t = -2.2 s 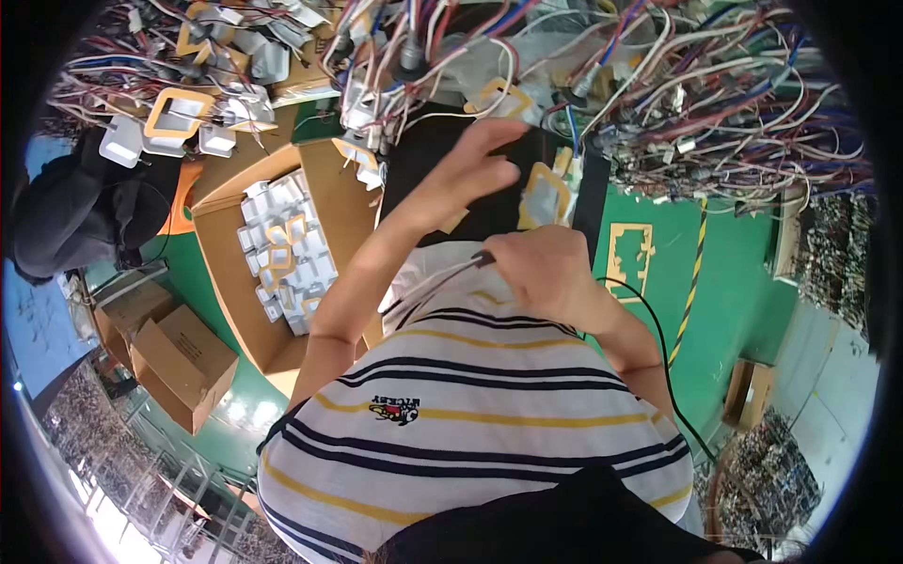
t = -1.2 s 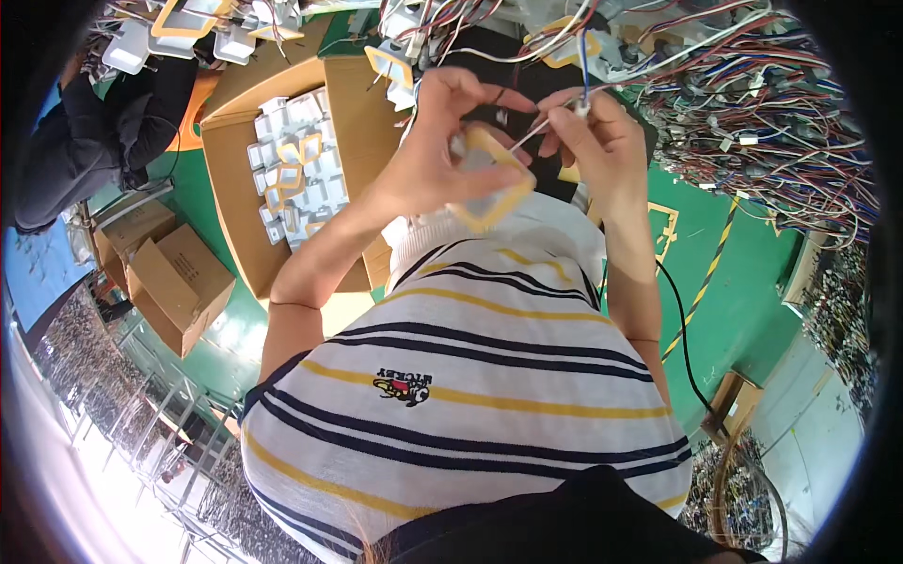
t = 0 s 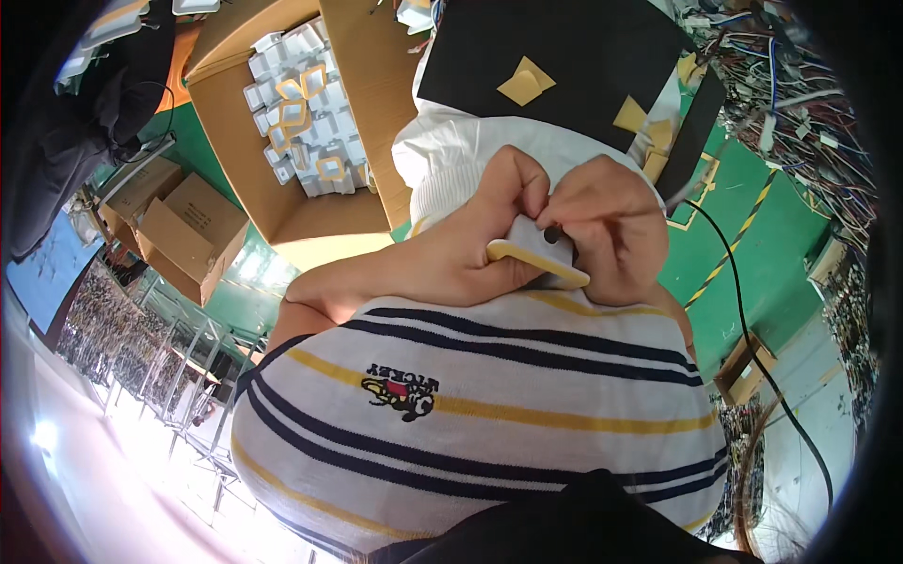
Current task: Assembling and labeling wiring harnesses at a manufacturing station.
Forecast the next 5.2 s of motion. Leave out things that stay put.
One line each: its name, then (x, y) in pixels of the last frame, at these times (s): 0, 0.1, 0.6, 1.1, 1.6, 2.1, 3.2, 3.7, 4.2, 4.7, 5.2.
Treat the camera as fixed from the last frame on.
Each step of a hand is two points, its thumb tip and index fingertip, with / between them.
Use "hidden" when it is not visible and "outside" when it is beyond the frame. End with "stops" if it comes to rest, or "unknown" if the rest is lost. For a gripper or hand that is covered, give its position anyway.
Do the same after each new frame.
white plastic housing with yellow gasket: (539, 254) (540, 246) (537, 236) (516, 77) (522, 55) (545, 114) (403, 107) (410, 192) hidden hidden hidden
white plastic housing with yellow gasket: outside outside outside outside outside outside outside outside (332, 37) outside outside
red, white and blue wiring harness: (553, 233) (556, 223) (553, 210) (513, 110) (532, 82) (615, 49) hidden hidden hidden hidden hidden
left hand: (540, 263)/(539, 208) (543, 259)/(536, 206) (539, 236)/(535, 184) (507, 49)/(519, 26) (503, 9)/outside (550, 118)/(567, 16) unknown
right hand: (552, 232)/(559, 224) (562, 217)/(569, 208) (574, 206)/(574, 191) (516, 173)/(502, 158) (546, 144)/(516, 121) (623, 111)/(598, 84) (372, 159)/(429, 149) unknown

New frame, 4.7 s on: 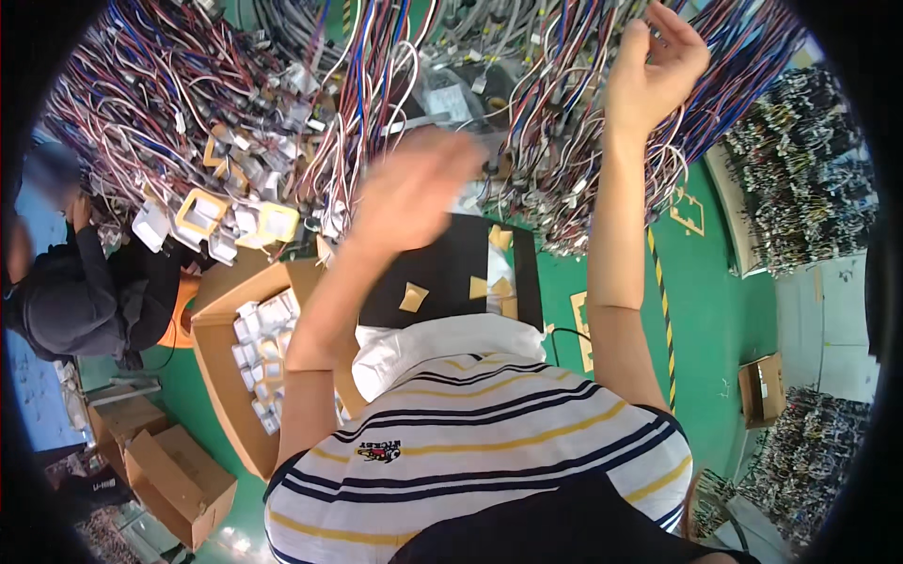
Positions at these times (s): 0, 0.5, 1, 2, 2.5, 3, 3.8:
white plastic housing with yellow gasket: hidden hidden hidden hidden hidden (294, 338) (258, 281)
red, white and blue wiring harness: hidden (701, 60) (744, 61) (459, 221) (468, 268) (438, 207) (289, 273)
left hand: (442, 182)/(470, 149) (533, 47)/(540, 34) (583, 103)/(567, 64) (369, 292)/(372, 291) (393, 310)/(401, 314) (311, 309)/(303, 318) (282, 297)/(273, 284)
right hand: (641, 17)/(668, 23) (746, 73)/(716, 59) (722, 58)/(723, 55) (532, 156)/(546, 138) (419, 305)/(422, 305) (428, 282)/(422, 281) (298, 280)/(291, 270)

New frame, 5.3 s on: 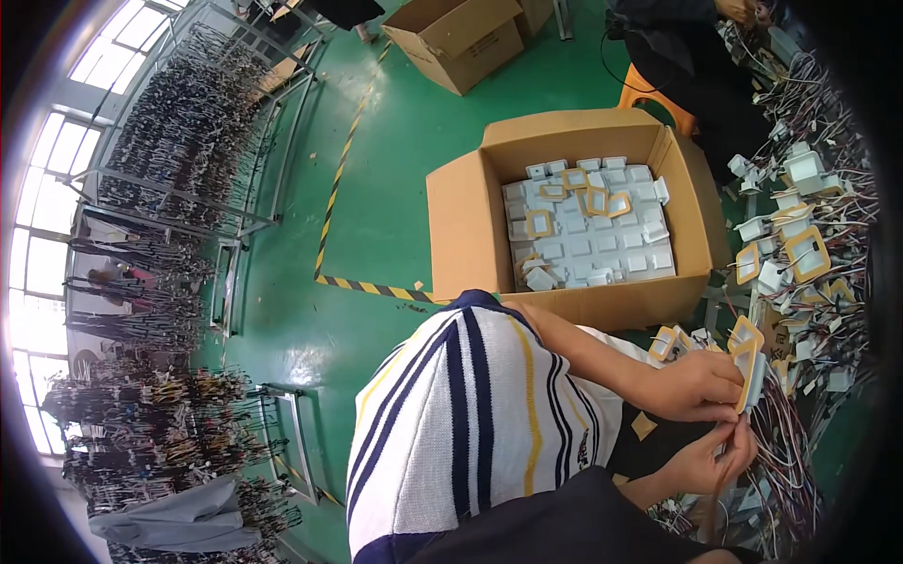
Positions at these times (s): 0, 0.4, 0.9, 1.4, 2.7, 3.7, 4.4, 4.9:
white plastic housing with yellow gasket: (746, 364) (737, 412) (715, 444) (700, 462) hidden (697, 528) (689, 531) (685, 533)
red, white and blue wiring harness: (731, 437) (706, 466) (714, 466) hidden (705, 457) (699, 453) (696, 453) (692, 474)
left hand: (726, 422)/(736, 404) (709, 443)/(716, 433) (727, 441)/(721, 439) (709, 455)/(710, 459) (715, 436)/(717, 435) (740, 407)/(704, 468) (730, 414)/(698, 471) (713, 448)/(697, 468)
right hand: (738, 419)/(745, 417) (723, 448)/(725, 448) (713, 467)/(723, 466) (721, 474)/(740, 475) (699, 469)/(701, 464) (697, 464)/(703, 463) (695, 461)/(691, 468) (695, 461)/(693, 466)

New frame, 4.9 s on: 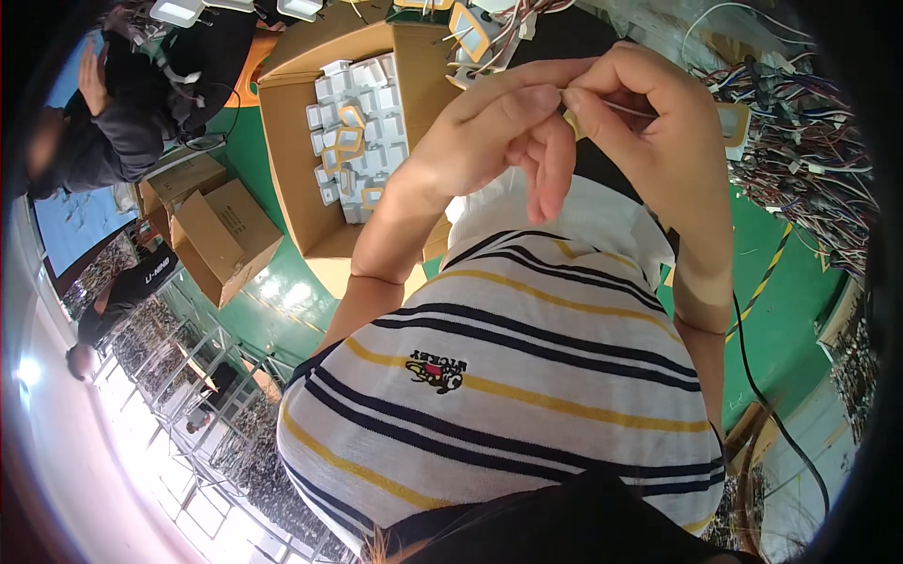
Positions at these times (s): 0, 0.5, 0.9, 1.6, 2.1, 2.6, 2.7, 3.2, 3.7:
white plastic housing with yellow gasket: (732, 130) hidden hidden (733, 103) (733, 106) (729, 106) (729, 107) (712, 86) (725, 119)
red, white and blue wiring harness: (607, 103) (603, 78) (637, 67) (643, 94) (646, 99) (652, 103) (651, 105) (638, 91) (681, 126)
left hand: (539, 77)/(609, 81) (518, 67)/(596, 74) (617, 75)/(618, 70) (634, 97)/(641, 100) (637, 103)/(644, 106) (638, 109)/(645, 112) (637, 111)/(644, 114) (629, 95)/(636, 99) (664, 131)/(664, 133)
right hand: (583, 97)/(592, 102) (633, 81)/(634, 74) (657, 76)/(663, 73) (652, 149)/(660, 150) (658, 159)/(658, 156) (657, 153)/(659, 151) (654, 153)/(658, 150) (659, 153)/(662, 151) (731, 184)/(722, 170)

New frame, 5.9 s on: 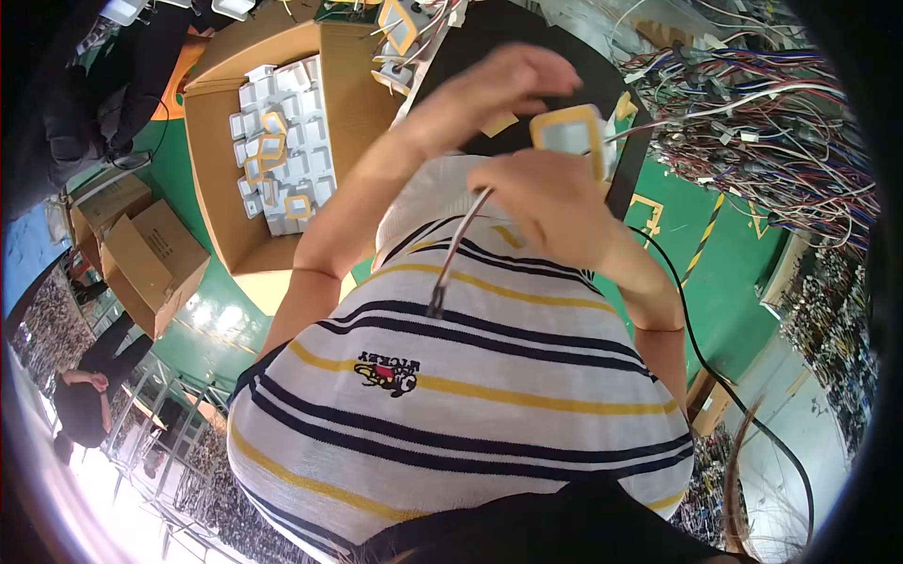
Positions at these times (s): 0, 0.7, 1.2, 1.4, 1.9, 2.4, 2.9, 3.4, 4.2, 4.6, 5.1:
white plastic housing with yellow gasket: (569, 140) (508, 179) (512, 264) (513, 267) (505, 255) (484, 84) (499, 68) (507, 66) (490, 71) (178, 160) (89, 123)
red, white and blue wiring harness: (483, 196) (592, 137) (599, 200) (608, 247) (608, 235) (468, 9) (492, 91) (505, 94) outside outside hidden
left hand: (539, 83)/(561, 94) (496, 196)/(525, 188) (524, 262)/(544, 232) (523, 256)/(544, 232) (522, 240)/(536, 217) (470, 59)/(483, 39) (482, 43)/(497, 32) (495, 44)/(507, 27) (493, 55)/(504, 35) (140, 186)/(133, 158) (48, 158)/(47, 166)
right hand: (500, 181)/(499, 166) (681, 112)/(638, 109) (527, 230)/(527, 215) (539, 222)/(538, 217) (533, 200)/(534, 192) (555, 130)/(529, 133) (505, 140)/(483, 134) (521, 145)/(500, 128) (510, 149)/(494, 131) (693, 89)/(704, 90) (784, 72)/(805, 82)

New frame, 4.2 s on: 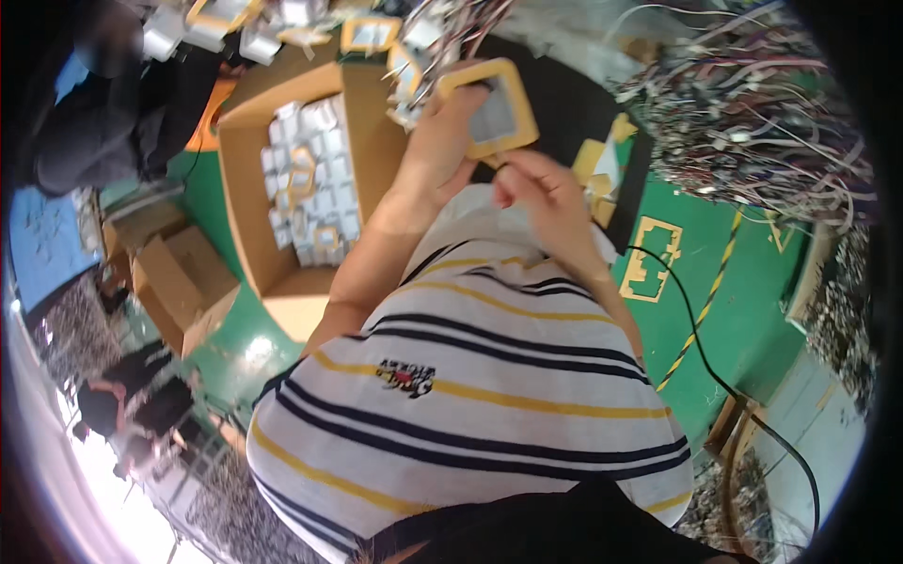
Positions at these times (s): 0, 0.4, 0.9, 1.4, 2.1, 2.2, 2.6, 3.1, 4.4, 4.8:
white plastic housing with yellow gasket: (490, 107) (214, 191) (128, 150) (265, 58) hidden hidden hidden hidden hidden hidden
red, white and blue wiring harness: (466, 35) outside outside outside outside outside outside outside outside hidden
red, white and blue wiring harness: hidden hidden (799, 67) (861, 235) (754, 93) (758, 47) (694, 164) (612, 64) (752, 59) outside
left hand: (480, 92)/(490, 72) (183, 206)/(176, 184) (91, 173)/(89, 182) (636, 47)/(640, 9) (668, 35)/(681, 3) (694, 50)/(704, 24) (550, 180)/(551, 172) (481, 154)/(486, 153) unknown
right hand: (505, 175)/(490, 160) (666, 92)/(678, 91) (745, 49)/(768, 52) (847, 271)/(858, 279) (748, 92)/(785, 100) (761, 107)/(783, 100) (777, 137)/(748, 116) unknown

